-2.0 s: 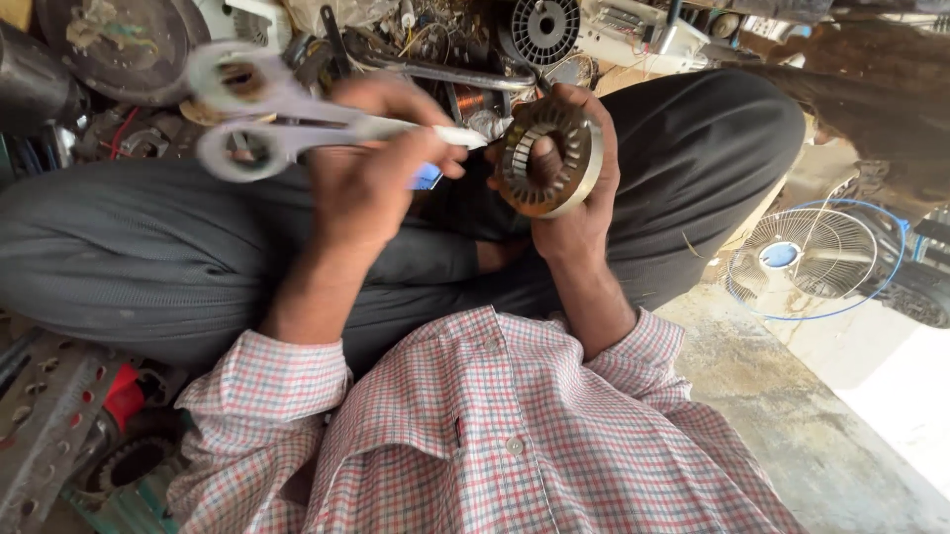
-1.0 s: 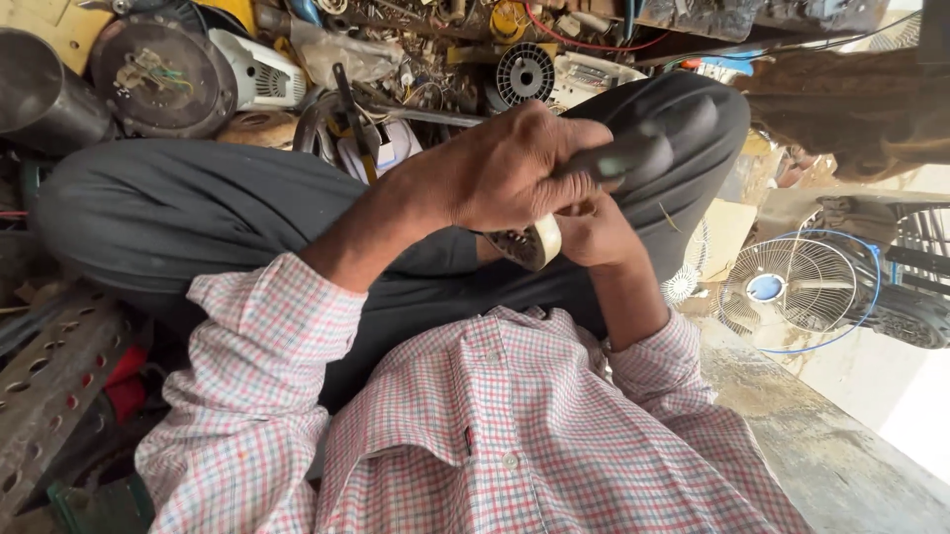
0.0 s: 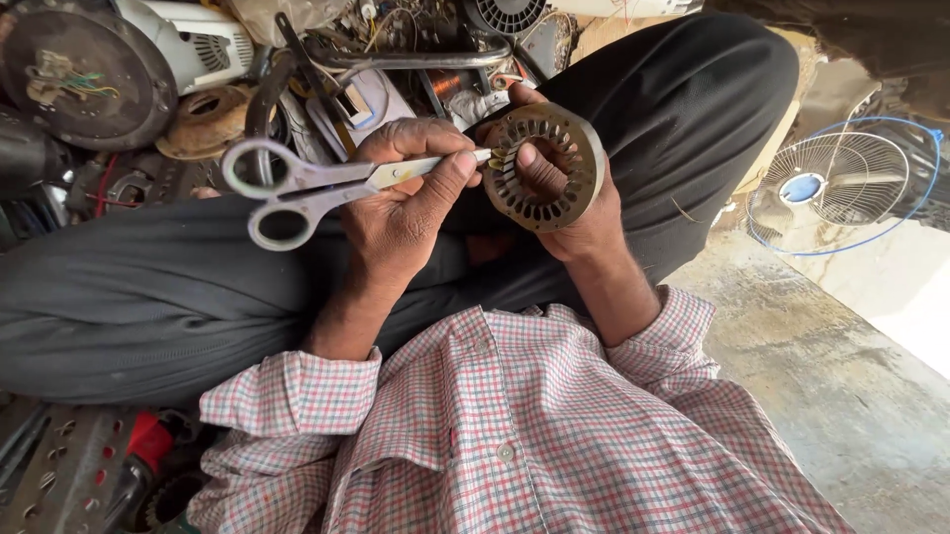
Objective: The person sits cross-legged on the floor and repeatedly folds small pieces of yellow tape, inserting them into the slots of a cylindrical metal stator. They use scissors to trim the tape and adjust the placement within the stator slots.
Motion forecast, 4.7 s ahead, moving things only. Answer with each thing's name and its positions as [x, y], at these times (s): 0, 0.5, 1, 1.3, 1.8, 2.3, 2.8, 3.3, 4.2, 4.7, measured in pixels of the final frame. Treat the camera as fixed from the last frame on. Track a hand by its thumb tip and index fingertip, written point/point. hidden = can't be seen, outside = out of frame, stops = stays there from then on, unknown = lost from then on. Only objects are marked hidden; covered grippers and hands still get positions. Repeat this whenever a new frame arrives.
purple-handled scissors: [344, 181] [355, 171] [348, 167] [417, 76] [449, 131] [461, 169] [481, 132] [475, 169] [568, 267] [466, 261]
slotted metal stator ring: [543, 166] [541, 162] [541, 163] [530, 168] [513, 219] [515, 241] [522, 229] [579, 254] [574, 275] [556, 266]
small yellow tape piece: [500, 157] [502, 148] [501, 146] hidden hidden hidden hidden [548, 243] hidden hidden
left hand: [466, 159]/[461, 148] [474, 156]/[463, 142] [465, 148]/[457, 143] [471, 145]/[469, 146] [488, 202]/[483, 194] [503, 228]/[503, 219] [512, 209]/[508, 203] [509, 238]/[509, 228] [528, 274]/[532, 260] [534, 305]/[510, 275]
right hand: [525, 150]/[519, 92] [524, 140]/[519, 89] [524, 142]/[524, 90] [518, 148]/[522, 94] [508, 209]/[521, 149] [530, 237]/[541, 188] [538, 222]/[546, 178] [570, 247]/[563, 188] [589, 254]/[540, 216] [565, 255]/[535, 218]

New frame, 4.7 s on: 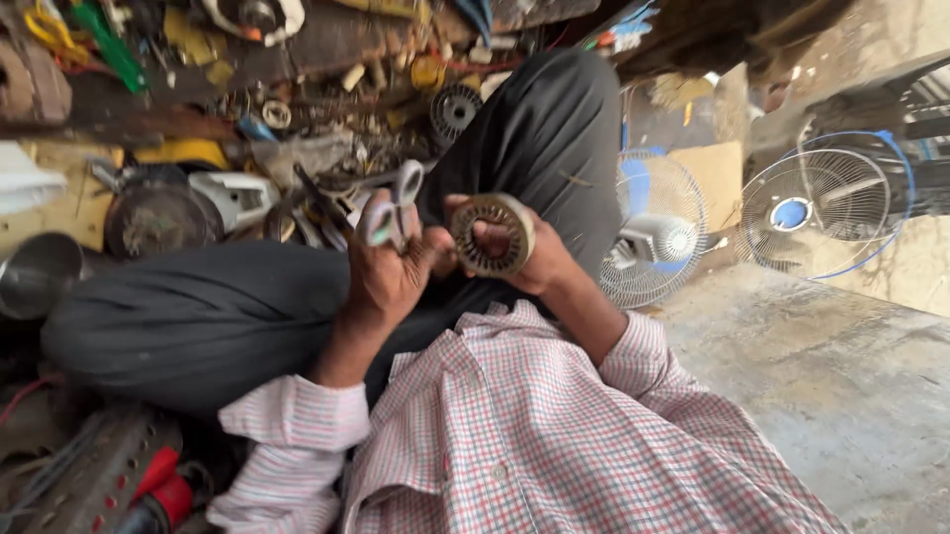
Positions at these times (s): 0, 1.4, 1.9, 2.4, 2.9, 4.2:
purple-handled scissors: [395, 217] [471, 268] [467, 256] [457, 249] [496, 278] [544, 304]
slotted metal stator ring: [491, 236] [510, 256] [516, 256] [515, 254] [533, 262] [538, 265]
left hand: [463, 250]/[435, 226] [538, 330]/[516, 226] [535, 326]/[522, 228] [530, 322]/[516, 221] [544, 323]/[529, 271] [514, 272]/[495, 290]
right hand: [490, 218]/[466, 204] [523, 274]/[519, 262] [528, 279]/[526, 269] [527, 284]/[529, 267] [546, 282]/[527, 262] [584, 268]/[538, 231]

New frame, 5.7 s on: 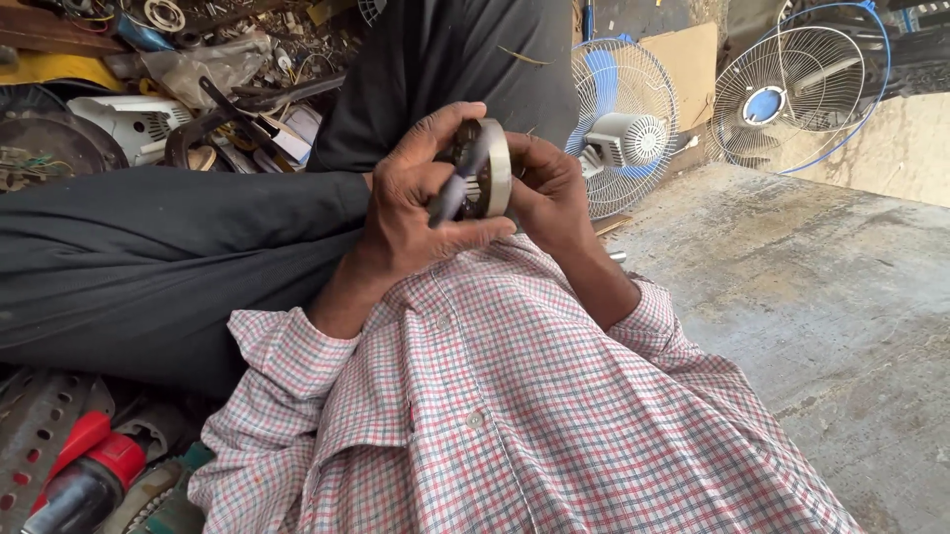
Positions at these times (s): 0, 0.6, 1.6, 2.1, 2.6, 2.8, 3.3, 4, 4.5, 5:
purple-handled scissors: [460, 181] [535, 238] [443, 117] [510, 115] [474, 132] [435, 201] [430, 199] [435, 188] [526, 63] [523, 66]
slotted metal stator ring: [487, 169] [493, 204] [467, 201] stops
small yellow tape piece: hidden [553, 130] [439, 143] [374, 150] [375, 147] [381, 155] [379, 144] [396, 157] [391, 134] [433, 162]
left hand: [508, 233]/[474, 200] [513, 250]/[477, 219] [419, 170]/[404, 168] [362, 133]/[343, 105] [365, 132]/[329, 102] [366, 132]/[316, 101] [372, 126]/[314, 100] [386, 137]/[336, 107] [397, 153]/[382, 146] [428, 172]/[417, 158]
right hand: [503, 164]/[490, 139] [575, 128]/[565, 121] [470, 127]/[486, 63] [543, 155]/[525, 115] [478, 207]/[462, 137] [479, 271]/[423, 197] [457, 270]/[418, 192] [458, 253]/[430, 179] [519, 120]/[530, 114] [454, 165]/[447, 147]

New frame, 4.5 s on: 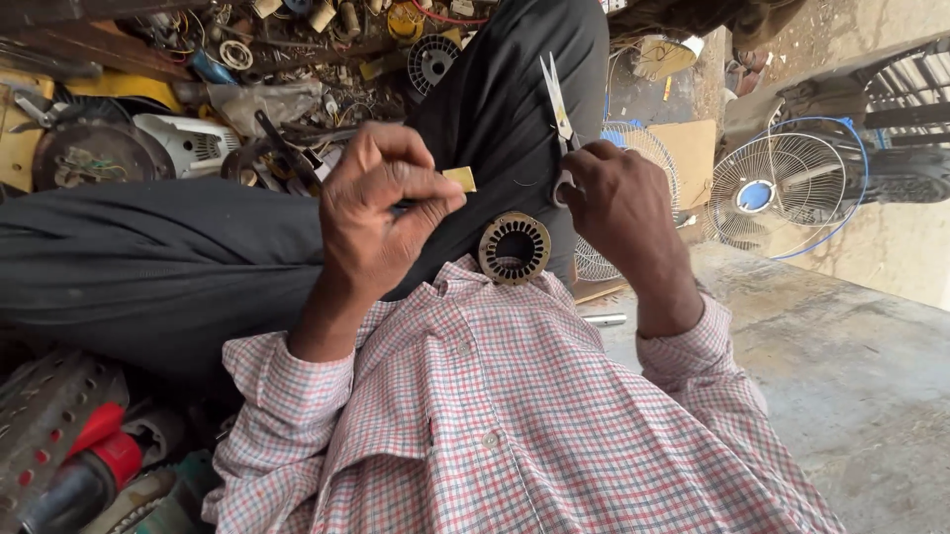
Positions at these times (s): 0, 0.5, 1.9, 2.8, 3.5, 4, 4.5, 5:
small yellow tape piece: [460, 179] [484, 207] hidden [463, 207] [468, 241] [483, 244] hidden hidden
left hand: [461, 195]/[453, 188] [480, 214]/[473, 202] [486, 217]/[489, 193] [456, 214]/[455, 193] [464, 244]/[457, 229] [477, 242]/[473, 232] [472, 231]/[470, 227] [467, 233]/[460, 224]
right hand: [554, 181]/[564, 178] [500, 212]/[496, 197] [491, 215]/[495, 210] [502, 282]/[503, 211] [574, 212]/[499, 201] [578, 201]/[483, 215] [556, 195]/[469, 214] [555, 188]/[467, 215]

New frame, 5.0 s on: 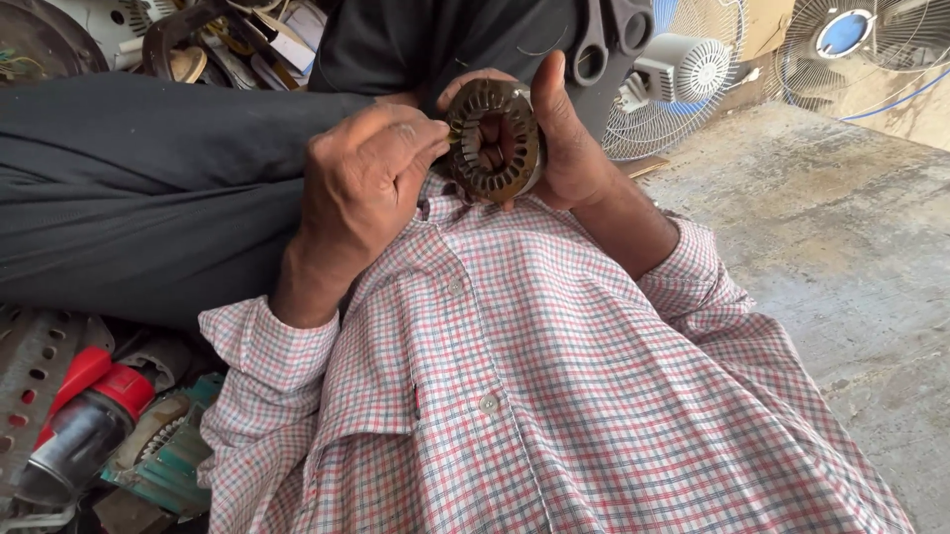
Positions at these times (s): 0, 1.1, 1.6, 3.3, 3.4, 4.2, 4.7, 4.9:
purple-handled scissors: [606, 22] [606, 22] [606, 22] hidden [332, 38] [343, 176] [367, 181] [366, 186]
slotted metal stator ring: [493, 139] [496, 136] [491, 133] [493, 130] [499, 150] [517, 181] [527, 185] [532, 170]
small yellow tape piece: hidden [458, 132] [455, 121] [455, 115] [461, 136] [487, 161] stops
right hand: [571, 60]/[449, 106] [570, 63]/[448, 102] [568, 59]/[450, 100] [594, 64]/[457, 97] [600, 82]/[467, 107] [550, 232]/[506, 110] [527, 197]/[495, 118] [511, 171]/[492, 118]

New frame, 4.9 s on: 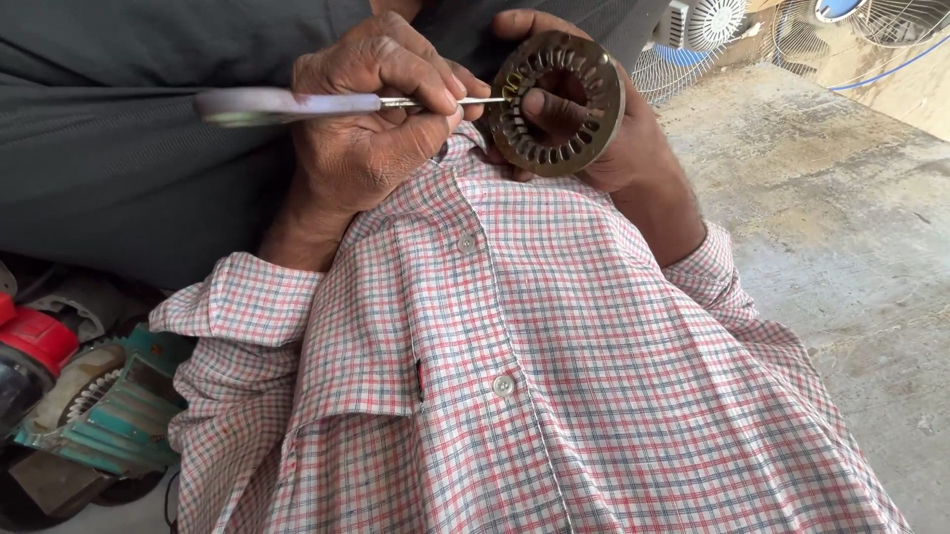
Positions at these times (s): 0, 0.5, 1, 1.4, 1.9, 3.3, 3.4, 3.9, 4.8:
purple-handled scissors: [344, 104] [373, 113] [384, 84] [285, 76] [374, 85] outside [276, 66] [315, 81] [250, 39]
slotted metal stator ring: [557, 104] [553, 96] [551, 94] [558, 87] [549, 98] [533, 2] [538, 1] [530, 10] [518, 4]
small yellow tape piece: [512, 90] [509, 80] [503, 83] [511, 80] [504, 87] [476, 22] [478, 17] [471, 27] outside
left hand: [462, 96]/[447, 104] [469, 93]/[457, 95] [476, 81]/[464, 79] [418, 54]/[406, 58] [475, 91]/[464, 90] outside outside [423, 24]/[419, 25] [370, 2]/[354, 0]
right hand: [535, 101]/[514, 29] [535, 86]/[509, 26] [524, 89]/[513, 40] [538, 72]/[510, 25] [523, 91]/[508, 40] outside outside outside outside

